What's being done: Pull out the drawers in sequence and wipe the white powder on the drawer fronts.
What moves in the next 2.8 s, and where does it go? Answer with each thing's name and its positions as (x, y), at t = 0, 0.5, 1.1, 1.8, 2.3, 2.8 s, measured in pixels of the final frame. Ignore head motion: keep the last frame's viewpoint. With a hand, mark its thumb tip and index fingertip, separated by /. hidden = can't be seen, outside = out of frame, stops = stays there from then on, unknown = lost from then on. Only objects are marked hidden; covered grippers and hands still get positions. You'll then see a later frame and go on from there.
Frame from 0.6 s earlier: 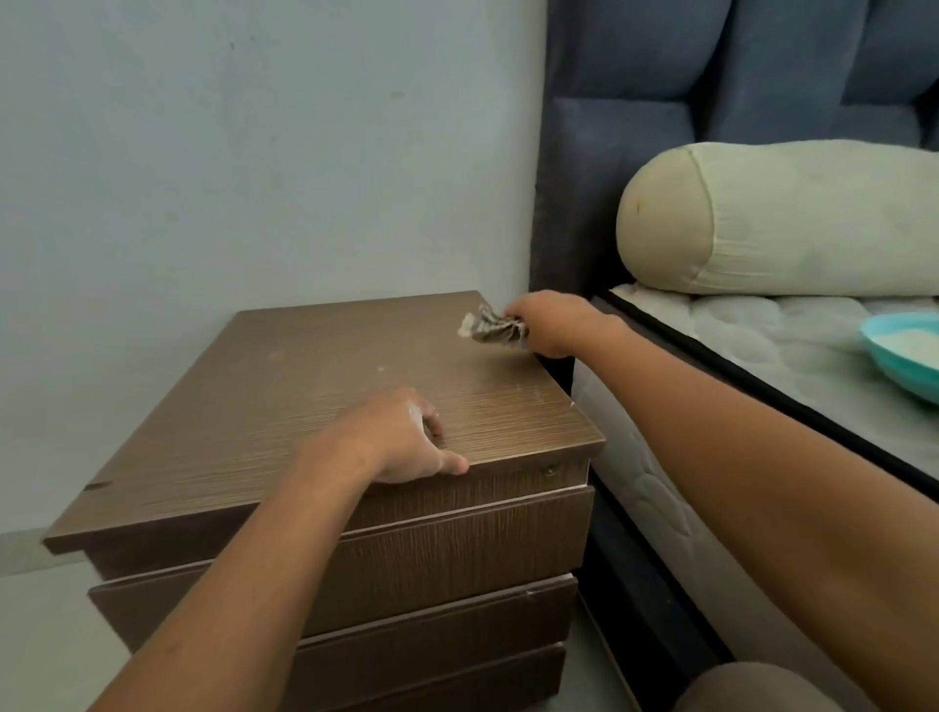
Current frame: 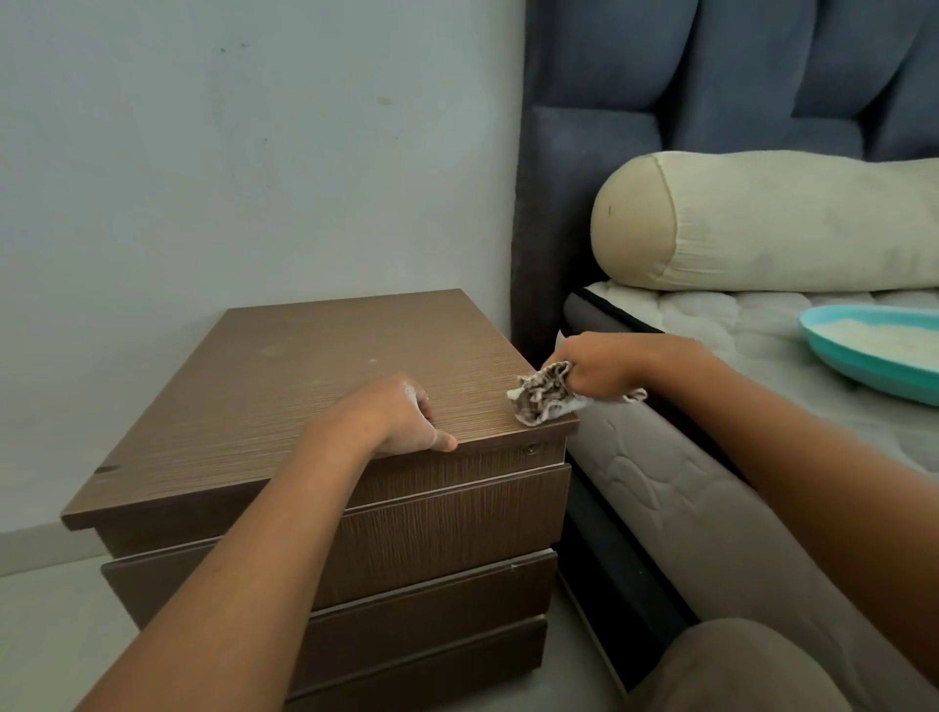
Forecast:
checkered cloth: (543, 395) (527, 379) (552, 387) (281, 399) (211, 432) (203, 427)
left hand: (459, 443)/(435, 419) (458, 442)/(434, 417) (443, 423)/(434, 410) (244, 401)/(255, 408) (180, 425)/(176, 434) (179, 447)/(174, 441)
right hand: (574, 378)/(566, 400) (558, 373)/(533, 386) (559, 384)/(541, 384) (286, 391)/(291, 379) (225, 456)/(237, 438) (219, 447)/(225, 430)

